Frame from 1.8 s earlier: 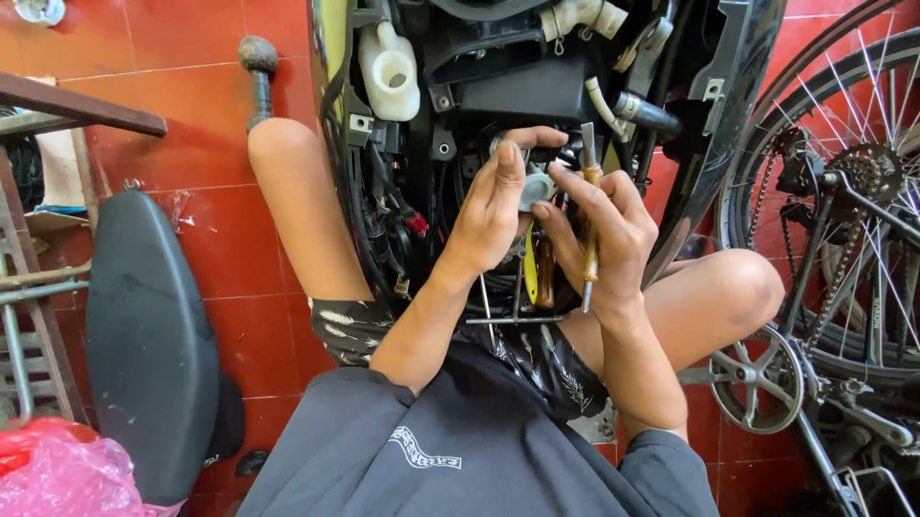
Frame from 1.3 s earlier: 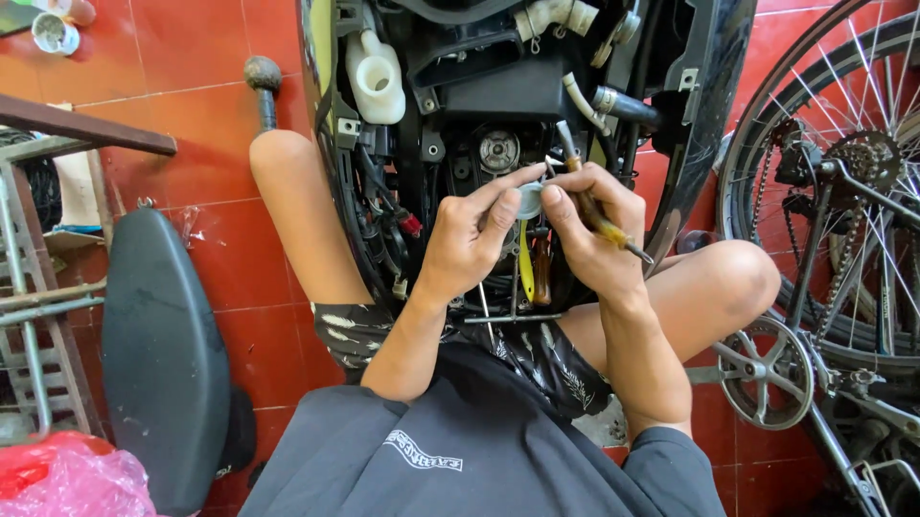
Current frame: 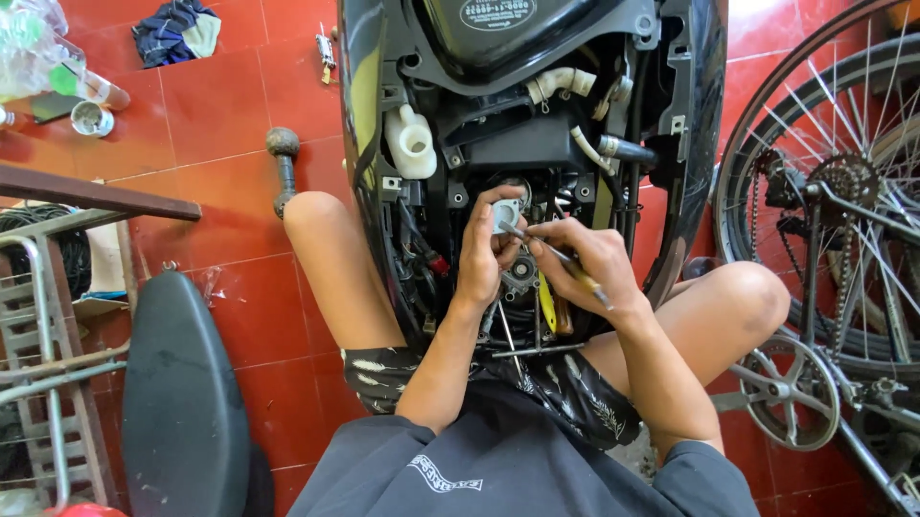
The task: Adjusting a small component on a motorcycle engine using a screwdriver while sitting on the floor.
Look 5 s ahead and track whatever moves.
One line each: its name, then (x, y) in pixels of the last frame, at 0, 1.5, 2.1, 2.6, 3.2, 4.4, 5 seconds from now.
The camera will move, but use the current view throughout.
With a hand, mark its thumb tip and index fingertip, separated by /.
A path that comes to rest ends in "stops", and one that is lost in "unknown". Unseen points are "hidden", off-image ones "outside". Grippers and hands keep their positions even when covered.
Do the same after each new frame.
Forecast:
small gray metal cover: (505, 217) (502, 222) (493, 242) (492, 237) (491, 234) (504, 244) (506, 249)
screwdriver with amber-yellow handle: (559, 260) (541, 273) (568, 262) (583, 264) (567, 284) (572, 288) (569, 295)
left hand: (484, 204)/(516, 185) (482, 215)/(516, 206) (466, 223)/(519, 224) (472, 226)/(513, 218) (520, 242)/(503, 209) (525, 245)/(520, 219) (515, 244)/(526, 225)
right hand: (536, 240)/(533, 227) (528, 252)/(525, 245) (547, 256)/(542, 250) (557, 255)/(558, 242) (541, 265)/(521, 237) (547, 265)/(530, 244) (542, 268)/(525, 252)

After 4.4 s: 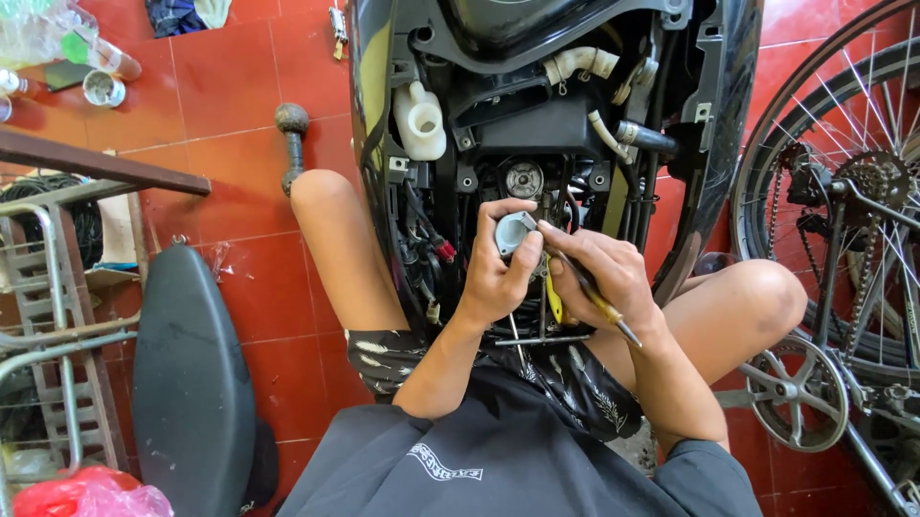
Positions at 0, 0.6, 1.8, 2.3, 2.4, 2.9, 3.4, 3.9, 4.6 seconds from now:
small gray metal cover: (513, 233) (516, 238) (518, 245) (517, 245) (518, 245) (518, 248) (519, 251) (519, 247) (528, 249)
screwdriver with amber-yellow handle: (582, 281) (579, 289) (599, 278) stops
left hand: (536, 234)/(532, 207) (525, 234)/(538, 214) (531, 243)/(547, 245) (531, 240)/(544, 244) (530, 240)/(544, 246) (535, 248)/(546, 250) (539, 248)/(547, 253) (539, 245)/(549, 249) (537, 248)/(552, 257)
right hand: (558, 257)/(541, 233) (552, 260)/(535, 242) (555, 258)/(539, 246) (562, 258)/(545, 246) (559, 260)/(542, 247) (564, 258)/(547, 247) (564, 262)/(550, 250) (564, 259)/(550, 246) (557, 264)/(542, 253)

